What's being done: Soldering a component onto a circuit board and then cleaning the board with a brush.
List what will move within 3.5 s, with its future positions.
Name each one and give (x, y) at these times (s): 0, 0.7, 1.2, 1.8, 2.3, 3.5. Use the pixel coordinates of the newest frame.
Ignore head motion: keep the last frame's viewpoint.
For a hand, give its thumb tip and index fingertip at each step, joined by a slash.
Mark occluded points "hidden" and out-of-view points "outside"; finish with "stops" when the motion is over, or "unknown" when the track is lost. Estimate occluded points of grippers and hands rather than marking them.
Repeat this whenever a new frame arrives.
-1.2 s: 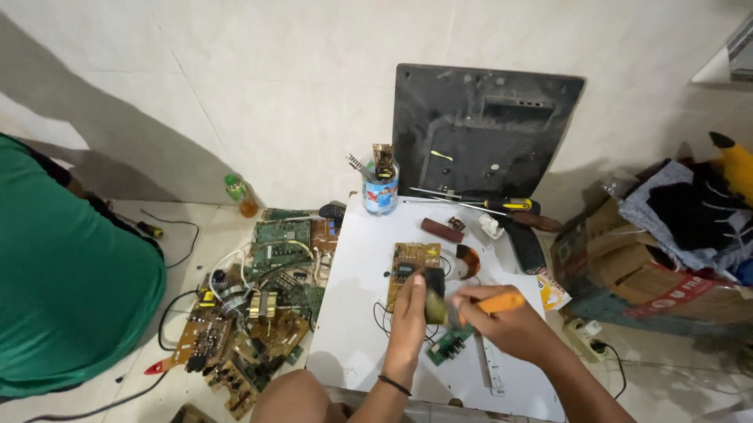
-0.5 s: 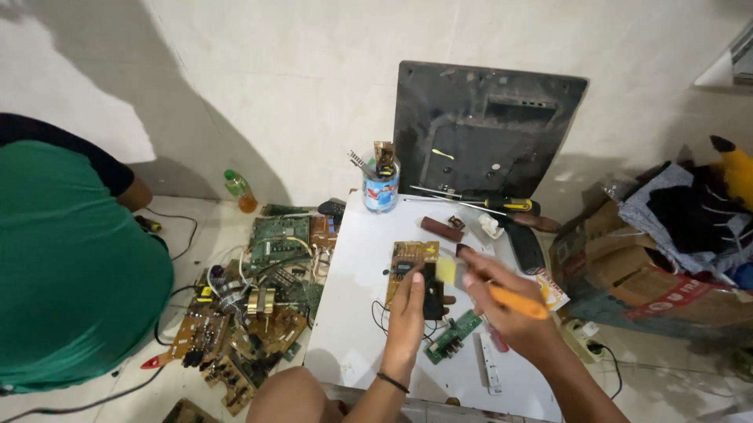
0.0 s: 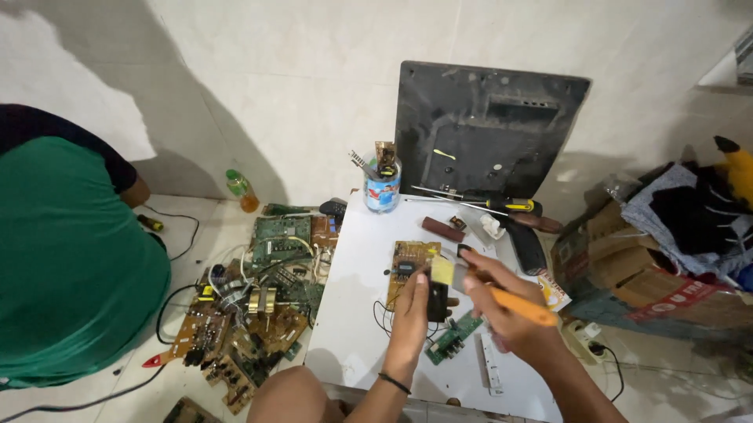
orange-handled paintbrush: (494, 295) (494, 293) (488, 299) (495, 290) (487, 297) (471, 310)
right hand: (470, 292)/(454, 278) (470, 291)/(458, 284) (467, 297)/(454, 295) (466, 290)/(454, 276) (460, 297)/(446, 285) (453, 306)/(448, 307)

